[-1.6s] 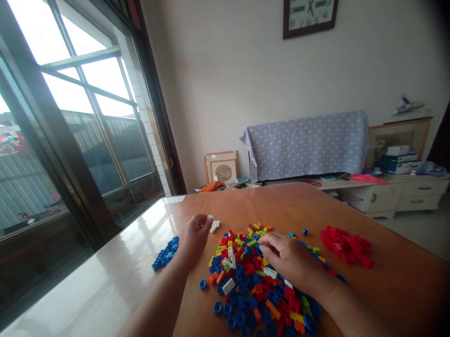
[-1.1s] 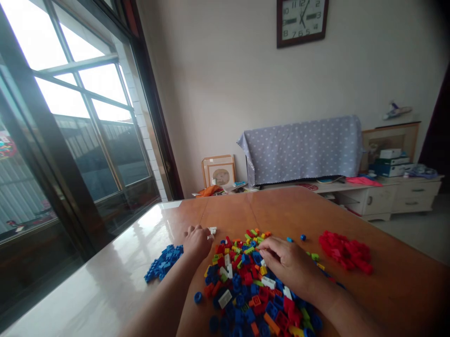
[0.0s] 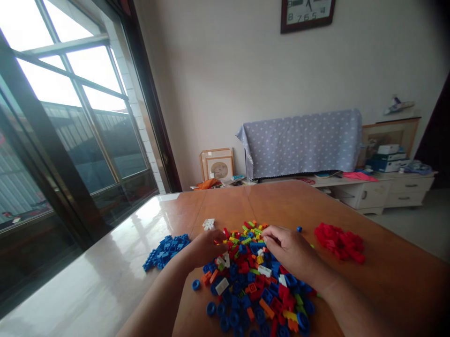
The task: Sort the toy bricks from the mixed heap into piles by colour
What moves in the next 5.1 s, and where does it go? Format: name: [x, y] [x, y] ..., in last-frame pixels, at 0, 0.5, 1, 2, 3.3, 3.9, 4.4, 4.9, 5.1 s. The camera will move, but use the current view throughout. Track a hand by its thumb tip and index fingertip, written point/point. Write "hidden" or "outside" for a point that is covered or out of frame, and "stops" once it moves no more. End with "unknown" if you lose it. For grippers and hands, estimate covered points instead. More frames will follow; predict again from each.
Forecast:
long white brick: [226, 259] [221, 250] [217, 237] [208, 226] hidden hidden hidden hidden hidden
left hand: [226, 247]/[227, 241] [223, 258]/[229, 251] [222, 243]/[222, 237] [206, 222]/[206, 220] [205, 213]/[207, 217] [207, 220]/[205, 213] [213, 229]/[209, 220] unknown

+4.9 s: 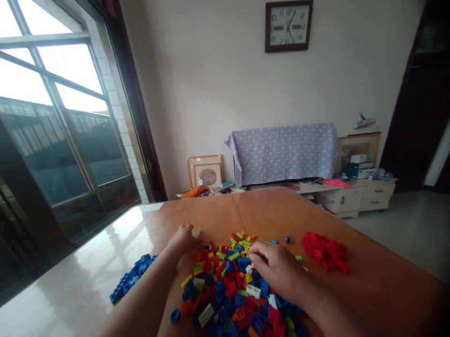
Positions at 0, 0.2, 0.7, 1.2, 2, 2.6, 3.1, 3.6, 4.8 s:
blue brick: hidden hidden hidden hidden hidden hidden hidden [191, 283] [137, 263]
right hand: [255, 255]/[253, 262] [260, 249]/[255, 254] [297, 231]/[291, 222] [289, 246]/[282, 242] [264, 248]/[263, 251] [260, 252]/[258, 254] [259, 254]/[257, 254] stops

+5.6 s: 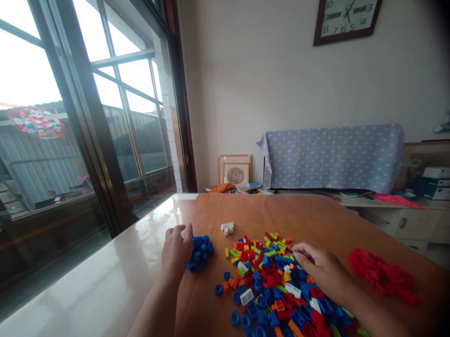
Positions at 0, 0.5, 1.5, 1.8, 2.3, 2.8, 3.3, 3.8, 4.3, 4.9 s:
round blue brick: [219, 289] [219, 289] [219, 289] [219, 289] [219, 289] [218, 287] [185, 278] hidden hidden hidden
blue brick: hidden [262, 274] [192, 231] [175, 248] hidden hidden hidden hidden hidden hidden
small blue brick: [227, 276] [227, 276] [227, 276] [227, 276] [227, 276] [227, 276] [227, 276] [227, 276] [210, 275] [189, 273]
left hand: [191, 225]/[190, 229] [271, 285]/[268, 269] [193, 232]/[190, 232] [177, 249]/[177, 244] [175, 270]/[177, 265] [216, 300]/[225, 287] [181, 282]/[187, 275] [181, 279]/[184, 274] [224, 293]/[233, 285] [185, 282]/[190, 278]
right hand: [295, 254]/[292, 255] [270, 274]/[272, 281] [302, 249]/[297, 246] [303, 245]/[297, 241] [312, 309]/[304, 306] [332, 323]/[322, 306] [336, 328]/[326, 310] [335, 327]/[325, 311] [330, 328]/[320, 312] [332, 333]/[322, 316]

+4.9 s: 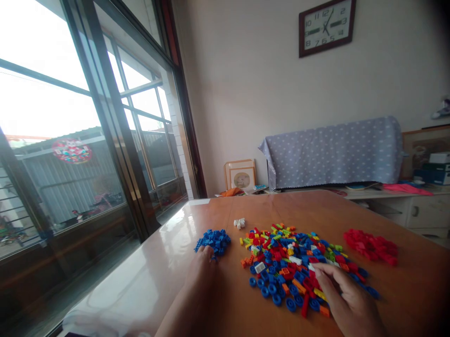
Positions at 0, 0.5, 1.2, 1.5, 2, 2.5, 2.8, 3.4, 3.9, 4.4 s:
left hand: [212, 260]/[215, 258] [212, 258]/[215, 255] [292, 318]/[277, 255] [294, 306]/[282, 254] [292, 295]/[285, 257] [288, 293]/[281, 252] [288, 292]/[280, 251] [288, 292]/[275, 249] [287, 289]/[273, 246] [290, 294]/[275, 246]
right hand: [320, 277]/[315, 271] [324, 274]/[319, 268] [298, 296]/[297, 258] [294, 270]/[292, 246] [284, 247]/[284, 236] [275, 240]/[272, 233] [298, 229]/[294, 219] [284, 243]/[281, 237] [285, 248]/[283, 241] [285, 238]/[282, 233]

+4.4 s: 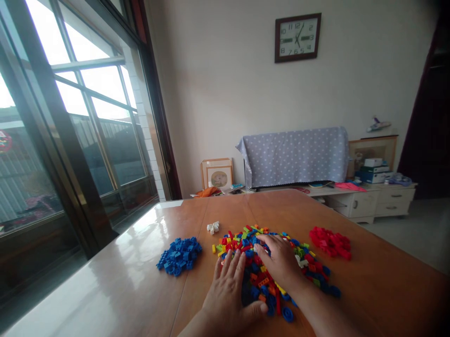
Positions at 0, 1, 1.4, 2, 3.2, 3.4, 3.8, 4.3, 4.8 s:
long blue brick: hidden [199, 252] [162, 251] hidden hidden hidden hidden hidden hidden
blue brick: hidden hidden hidden hidden hidden [181, 245] [169, 248] hidden hidden
left hand: [262, 311]/[248, 256] [205, 252]/[204, 245] [161, 251]/[158, 249] [162, 253]/[159, 245] [221, 244]/[221, 239] [187, 239]/[186, 237] [170, 245]/[169, 243] [189, 239]/[190, 234] [238, 258]/[239, 245]
right hand: [258, 245]/[256, 239] [250, 258]/[248, 257] [254, 252]/[252, 254] [260, 247]/[256, 246] [266, 243]/[261, 240] [265, 244]/[261, 241] [266, 243]/[262, 240] [276, 237]/[272, 231] [269, 245]/[265, 234]

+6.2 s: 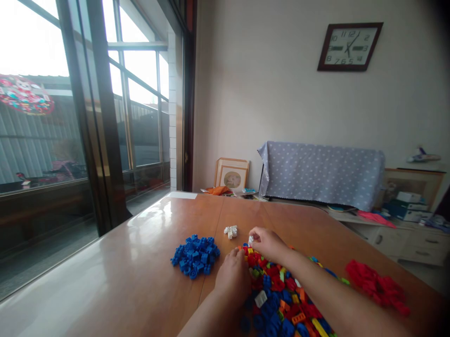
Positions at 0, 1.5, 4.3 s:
chunky white brick: [251, 240] [233, 229] [233, 229]
left hand: [245, 263]/[247, 253] [246, 267]/[247, 260] [238, 255]/[234, 243]
right hand: [253, 244]/[250, 239] [237, 228]/[241, 222] unknown

